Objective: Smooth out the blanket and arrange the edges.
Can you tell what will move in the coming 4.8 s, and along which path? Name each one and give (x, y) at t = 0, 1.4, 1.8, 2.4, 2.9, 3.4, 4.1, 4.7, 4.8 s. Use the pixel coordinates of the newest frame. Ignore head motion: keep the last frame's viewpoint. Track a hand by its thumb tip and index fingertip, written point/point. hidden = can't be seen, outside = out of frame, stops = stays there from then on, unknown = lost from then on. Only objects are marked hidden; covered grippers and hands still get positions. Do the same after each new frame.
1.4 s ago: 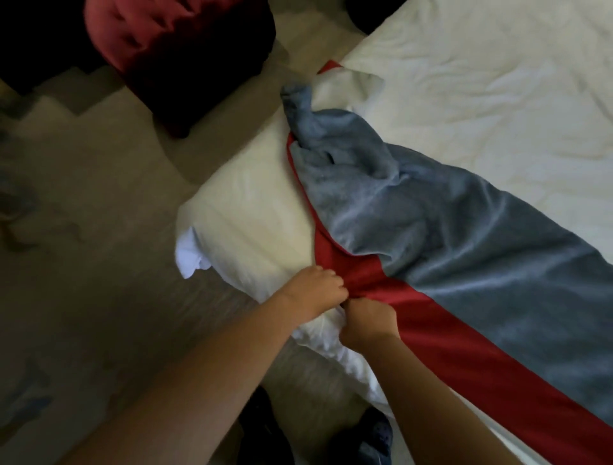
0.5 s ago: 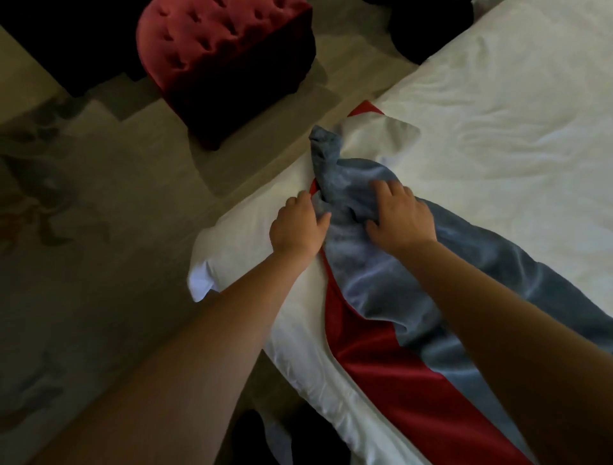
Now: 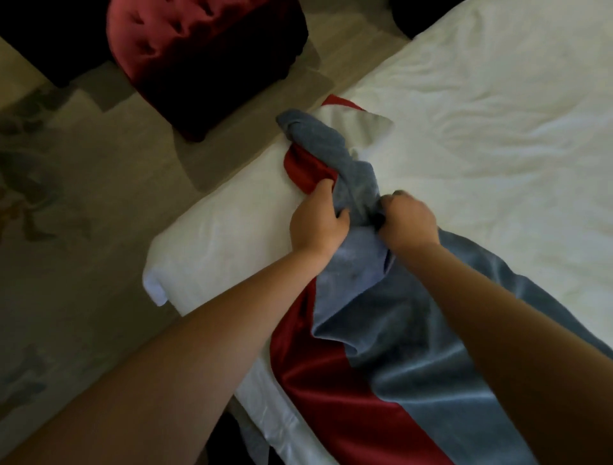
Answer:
blue-gray blanket with red border: (412, 331) (465, 295) (467, 284) (387, 205) (347, 209) (334, 212) (324, 227) (367, 276) (372, 272)
left hand: (346, 206)/(336, 193) (343, 180)/(358, 138) (372, 145)/(357, 130) (222, 148)/(222, 146) (251, 166)/(240, 166) (240, 186)/(245, 185) (255, 139)/(269, 136) (311, 147)/(322, 148) (306, 144)/(313, 146)
right hand: (388, 216)/(386, 212) (416, 175)/(408, 167) (429, 163)/(436, 165) (338, 87)/(342, 96) (304, 151)/(317, 149) (316, 145)/(311, 146) (374, 149)/(369, 145) (397, 199)/(393, 192) (407, 188)/(402, 182)

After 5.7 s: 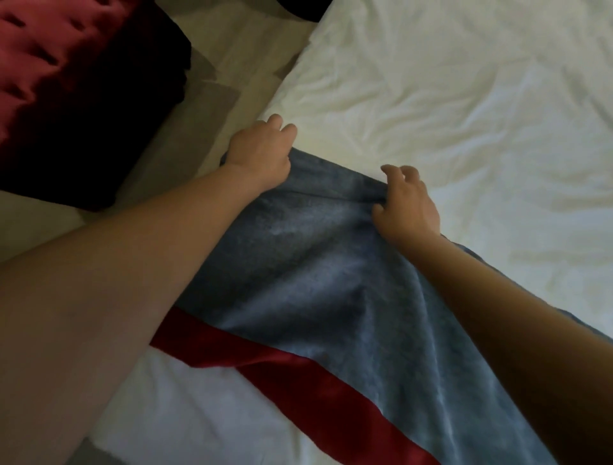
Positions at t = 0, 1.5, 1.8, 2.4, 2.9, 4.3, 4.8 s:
blue-gray blanket with red border: (369, 321) (378, 407) (368, 427) (359, 398) (340, 440) (319, 434) (331, 446)
left hand: (279, 152)/(282, 139) (178, 375)/(192, 361) (137, 394)/(148, 397) (187, 400)/(187, 383) (101, 411)/(104, 420) (78, 427)/(88, 429) (79, 430)/(79, 432)
right hand: (383, 204)/(387, 165) (287, 435)/(276, 436) (280, 450)/(269, 449) (263, 431)/(269, 423) outside outside outside

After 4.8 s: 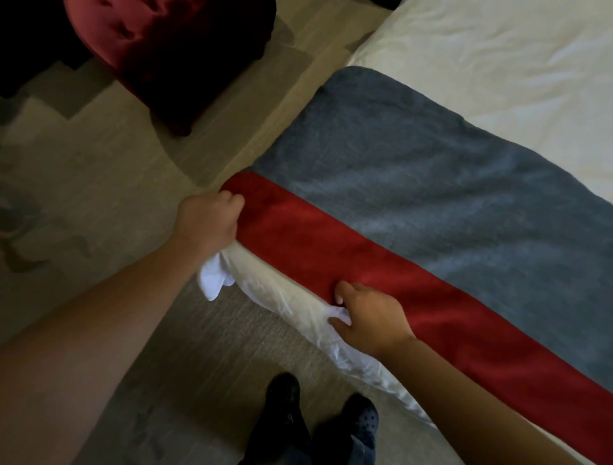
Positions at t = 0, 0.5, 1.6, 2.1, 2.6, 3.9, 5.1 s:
blue-gray blanket with red border: (441, 240) (490, 240) (576, 295) (596, 290) (568, 274) (464, 202) outside
left hand: (221, 221)/(224, 219) (370, 181)/(363, 168) (562, 171)/(547, 181) (557, 171)/(557, 169) (520, 147)/(512, 152) (393, 54)/(390, 55) outside
right hand: (327, 313)/(337, 298) (409, 210)/(426, 199) outside outside outside (499, 100)/(498, 112) outside

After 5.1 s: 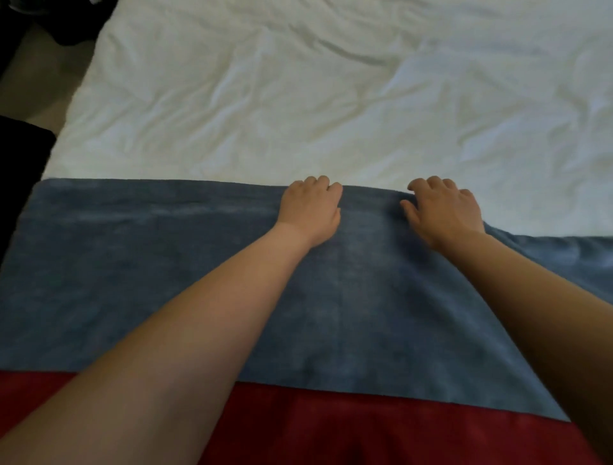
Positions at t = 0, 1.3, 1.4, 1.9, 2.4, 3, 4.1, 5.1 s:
blue-gray blanket with red border: (354, 321) (480, 326) (485, 322) (481, 315) (472, 311) (541, 313) outside outside
left hand: (338, 201)/(333, 191) (467, 200)/(467, 196) (471, 200)/(471, 199) (475, 193)/(466, 192) (459, 187)/(458, 185) (593, 193)/(562, 187) outside outside
right hand: (406, 198)/(415, 188) (564, 229)/(555, 223) (565, 229)/(567, 223) (565, 225)/(563, 222) (556, 195)/(557, 195) outside outside outside

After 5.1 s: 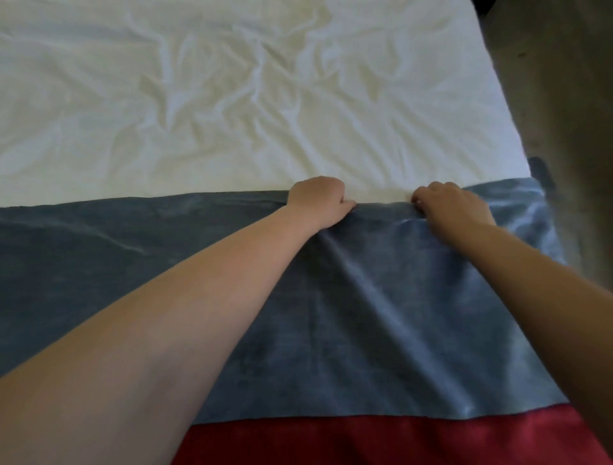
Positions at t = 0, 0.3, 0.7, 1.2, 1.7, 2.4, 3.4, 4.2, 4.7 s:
blue-gray blanket with red border: (297, 326) (358, 320) (374, 316) (371, 308) (379, 350) (343, 378) (355, 412) (400, 404) (374, 301)
left hand: (352, 197)/(333, 209) (385, 201)/(383, 203) (406, 190)/(403, 193) (438, 171)/(419, 162) (453, 219)/(426, 203) outside/(459, 421) outside (602, 405)/(573, 382) (526, 256)/(526, 251)
right hand: (429, 205)/(416, 200) (478, 191)/(469, 188) (514, 181)/(510, 188) (499, 176)/(490, 162) (497, 229)/(494, 211) outside/(563, 451) outside outside/(609, 395) (595, 280)/(572, 268)

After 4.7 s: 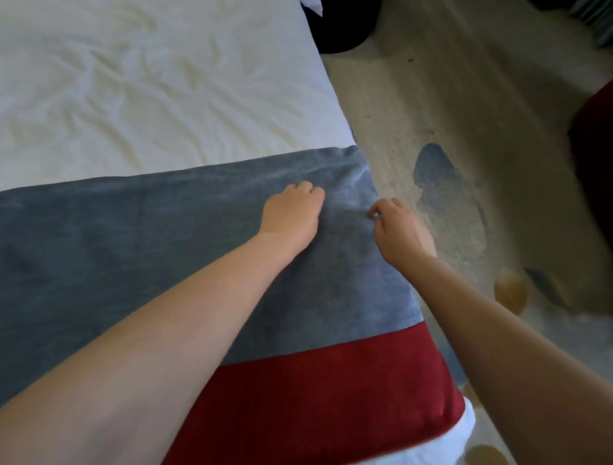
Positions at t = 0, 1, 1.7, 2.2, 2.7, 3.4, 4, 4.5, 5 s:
blue-gray blanket with red border: (196, 268) (242, 293) (203, 307) (203, 307) (117, 283) (116, 277) (160, 274) (155, 276) (76, 285)
left hand: (307, 199)/(315, 197) (284, 136)/(285, 131) (183, 189)/(176, 185) (16, 315)/(19, 302) outside outside outside outside outside
right hand: (381, 215)/(370, 210) (367, 149)/(356, 137) (242, 194)/(248, 180) (90, 310)/(112, 291) outside outside outside outside outside

